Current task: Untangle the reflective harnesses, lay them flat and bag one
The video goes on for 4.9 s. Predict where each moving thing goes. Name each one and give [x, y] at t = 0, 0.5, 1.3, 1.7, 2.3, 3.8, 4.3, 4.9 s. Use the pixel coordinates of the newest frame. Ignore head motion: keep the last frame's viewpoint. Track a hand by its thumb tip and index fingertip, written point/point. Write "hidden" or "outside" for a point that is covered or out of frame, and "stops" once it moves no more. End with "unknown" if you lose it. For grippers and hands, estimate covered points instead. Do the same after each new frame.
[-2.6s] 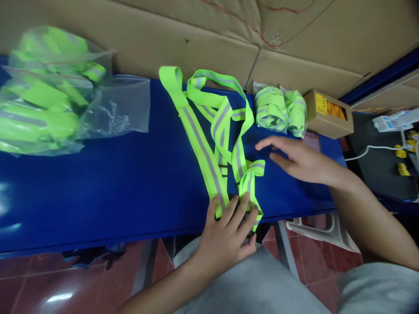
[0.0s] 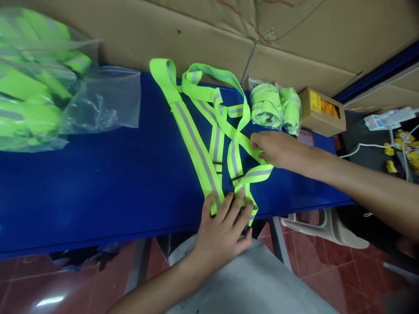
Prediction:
left hand: [249, 225]/[253, 203] [249, 224]/[252, 203] [250, 225]/[253, 203] [250, 224]/[253, 202] [250, 224]/[253, 202] [241, 214]/[247, 205] [246, 211]/[246, 204] [254, 209]/[250, 192]
right hand: [260, 157]/[253, 152] [257, 167]/[250, 151] [258, 140]/[253, 135] [248, 173]/[254, 169] [282, 174]/[271, 156] [265, 162]/[256, 158] [271, 156]/[265, 154] [276, 136]/[276, 126]

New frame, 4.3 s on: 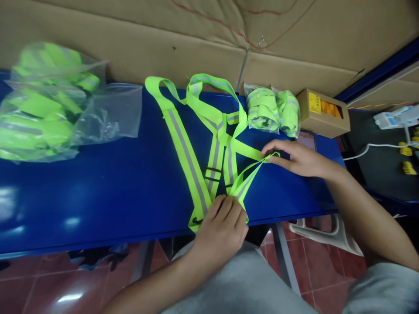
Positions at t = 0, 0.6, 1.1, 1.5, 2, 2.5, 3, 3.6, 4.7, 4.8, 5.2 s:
neon green reflective harness: [217, 151] [219, 151] [219, 151] [222, 152] [226, 153] [225, 153] [225, 152] [226, 155] [220, 155] stops
left hand: [242, 216]/[242, 210] [250, 214]/[247, 197] [252, 221]/[246, 211] [254, 228]/[246, 220] [255, 228]/[246, 221] [256, 226]/[246, 219] [263, 229]/[255, 210] [224, 146]/[227, 147] [215, 130]/[212, 131] [213, 128]/[216, 124] [222, 128]/[198, 128]
right hand: [267, 161]/[261, 158] [272, 140]/[272, 129] [271, 125]/[265, 132] [248, 138]/[258, 134] [271, 144]/[253, 128] [249, 144]/[251, 132] [250, 141]/[251, 137] [254, 143]/[246, 134] [253, 145]/[242, 134] stops

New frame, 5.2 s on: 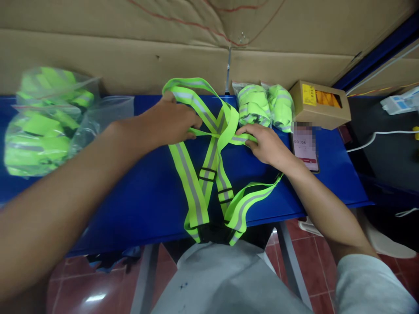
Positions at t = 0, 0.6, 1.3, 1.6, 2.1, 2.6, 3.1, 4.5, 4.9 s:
left hand: [210, 129]/[190, 132] [186, 108]/[190, 105] [191, 105]/[193, 93] [176, 96]/[151, 67] [176, 87]/[142, 32] [181, 112]/[175, 101] [175, 86]/[168, 79] [180, 67]/[170, 63] [197, 93]/[184, 81]
right hand: [249, 143]/[235, 135] [246, 147]/[235, 141] [183, 108]/[195, 114] [187, 111]/[189, 101] [186, 108]/[189, 112] [194, 110]/[190, 105] [198, 121]/[195, 112] [192, 120]/[193, 113] [206, 125]/[202, 128]

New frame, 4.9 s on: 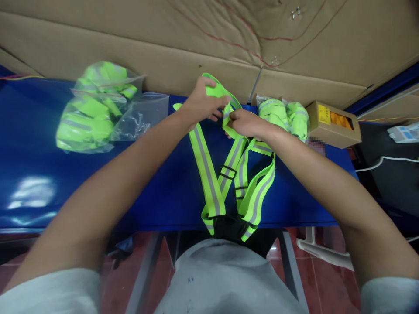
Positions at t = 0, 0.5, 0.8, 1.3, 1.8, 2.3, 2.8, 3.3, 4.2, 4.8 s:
left hand: [228, 99]/[217, 88] [227, 113]/[215, 112] [232, 101]/[217, 104] [233, 112]/[227, 111] [213, 112]/[207, 123] [191, 123]/[190, 111] [201, 116]/[201, 105] [197, 93]/[193, 84] [222, 180]/[225, 163] [229, 191]/[226, 194]
right hand: [229, 128]/[226, 130] [252, 130]/[246, 124] [264, 157]/[260, 148] [263, 149]/[261, 138] [268, 153]/[260, 151] [267, 156]/[262, 147] [247, 136]/[244, 132] [230, 118]/[228, 99] [242, 189]/[242, 162] [239, 193]/[238, 193]

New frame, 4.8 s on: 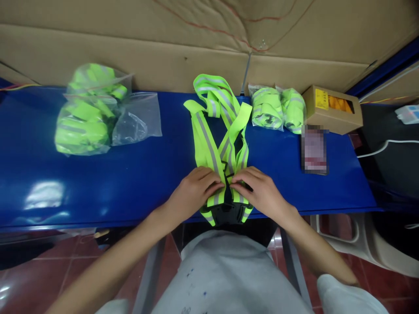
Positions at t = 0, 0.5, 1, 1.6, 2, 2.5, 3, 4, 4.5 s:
neon green reflective harness: [224, 150] [223, 150] [223, 152] [219, 153] [217, 148] [216, 147] [213, 151] [215, 165] [215, 170]
left hand: [222, 184]/[220, 187] [209, 219]/[224, 204] [201, 219]/[223, 202] [218, 213]/[222, 205] [217, 203]/[217, 191] [217, 206]/[214, 192] [211, 199]/[213, 191] [202, 213]/[203, 199] [209, 194]/[204, 186]
right hand: [232, 186]/[232, 186] [241, 220]/[227, 199] [246, 218]/[228, 200] [237, 214]/[228, 206] [234, 199]/[230, 189] [233, 205]/[228, 192] [234, 198]/[230, 191] [232, 213]/[230, 197] [233, 194]/[236, 184]

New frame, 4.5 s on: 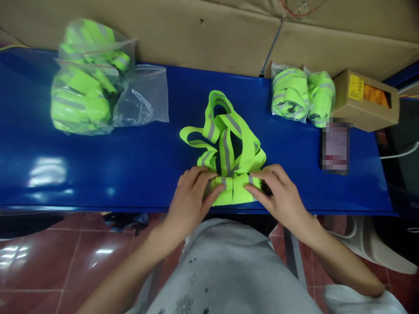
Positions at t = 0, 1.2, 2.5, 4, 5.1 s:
neon green reflective harness: [228, 161] [230, 165] [228, 170] [233, 147] [225, 149]
left hand: [221, 186]/[215, 177] [221, 174]/[219, 171] [221, 194]/[218, 170] [217, 134]/[223, 135] [237, 167]/[233, 127]
right hand: [247, 189]/[250, 178] [249, 175]/[248, 174] [240, 174]/[245, 170] [242, 140]/[236, 136] [234, 145]/[220, 145]

